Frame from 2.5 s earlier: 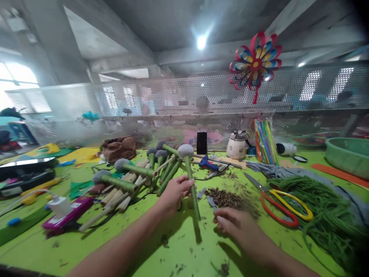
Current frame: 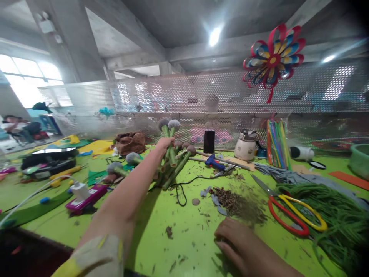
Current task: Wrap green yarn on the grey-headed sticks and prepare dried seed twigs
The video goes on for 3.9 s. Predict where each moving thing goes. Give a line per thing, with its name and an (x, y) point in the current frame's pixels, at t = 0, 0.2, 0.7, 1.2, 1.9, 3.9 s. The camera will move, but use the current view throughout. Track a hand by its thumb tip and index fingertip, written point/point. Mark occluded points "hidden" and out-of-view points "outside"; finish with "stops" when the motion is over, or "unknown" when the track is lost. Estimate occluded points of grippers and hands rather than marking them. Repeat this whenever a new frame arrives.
bunch of grey-headed sticks wrapped in green yarn: (170, 143) (147, 154) hidden hidden (245, 200) (247, 208)
grey-headed stick wrapped in green yarn: (119, 171) (119, 171) (119, 171) (119, 171) (119, 171) (139, 158)
left hand: (176, 138)/(174, 140) (157, 145)/(156, 147) unknown
right hand: (219, 243)/(219, 246) (221, 246)/(221, 251) (219, 243)/(221, 250) (221, 236)/(223, 244) (238, 191)/(230, 194) (239, 202)/(238, 206)

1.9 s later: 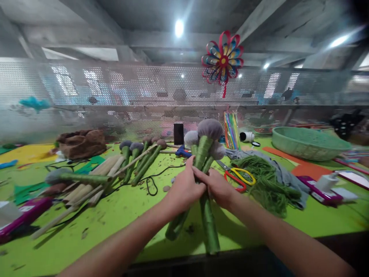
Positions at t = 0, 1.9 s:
grey-headed stick wrapped in green yarn: (79, 178) (92, 159)
left hand: (201, 182)/(197, 157) (99, 153)/(89, 150)
right hand: (194, 169)/(190, 174) (197, 179)/(197, 182)

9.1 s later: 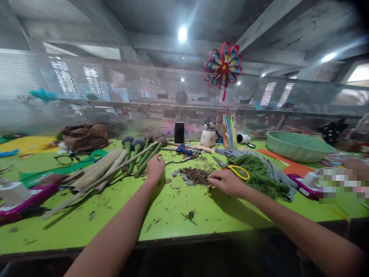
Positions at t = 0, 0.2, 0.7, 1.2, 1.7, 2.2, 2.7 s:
right hand: (210, 181)/(209, 185) (198, 158)/(198, 161) (184, 153)/(188, 150) (182, 152)/(187, 149) (193, 156)/(194, 157) (207, 185)/(205, 186) (214, 181)/(212, 184)

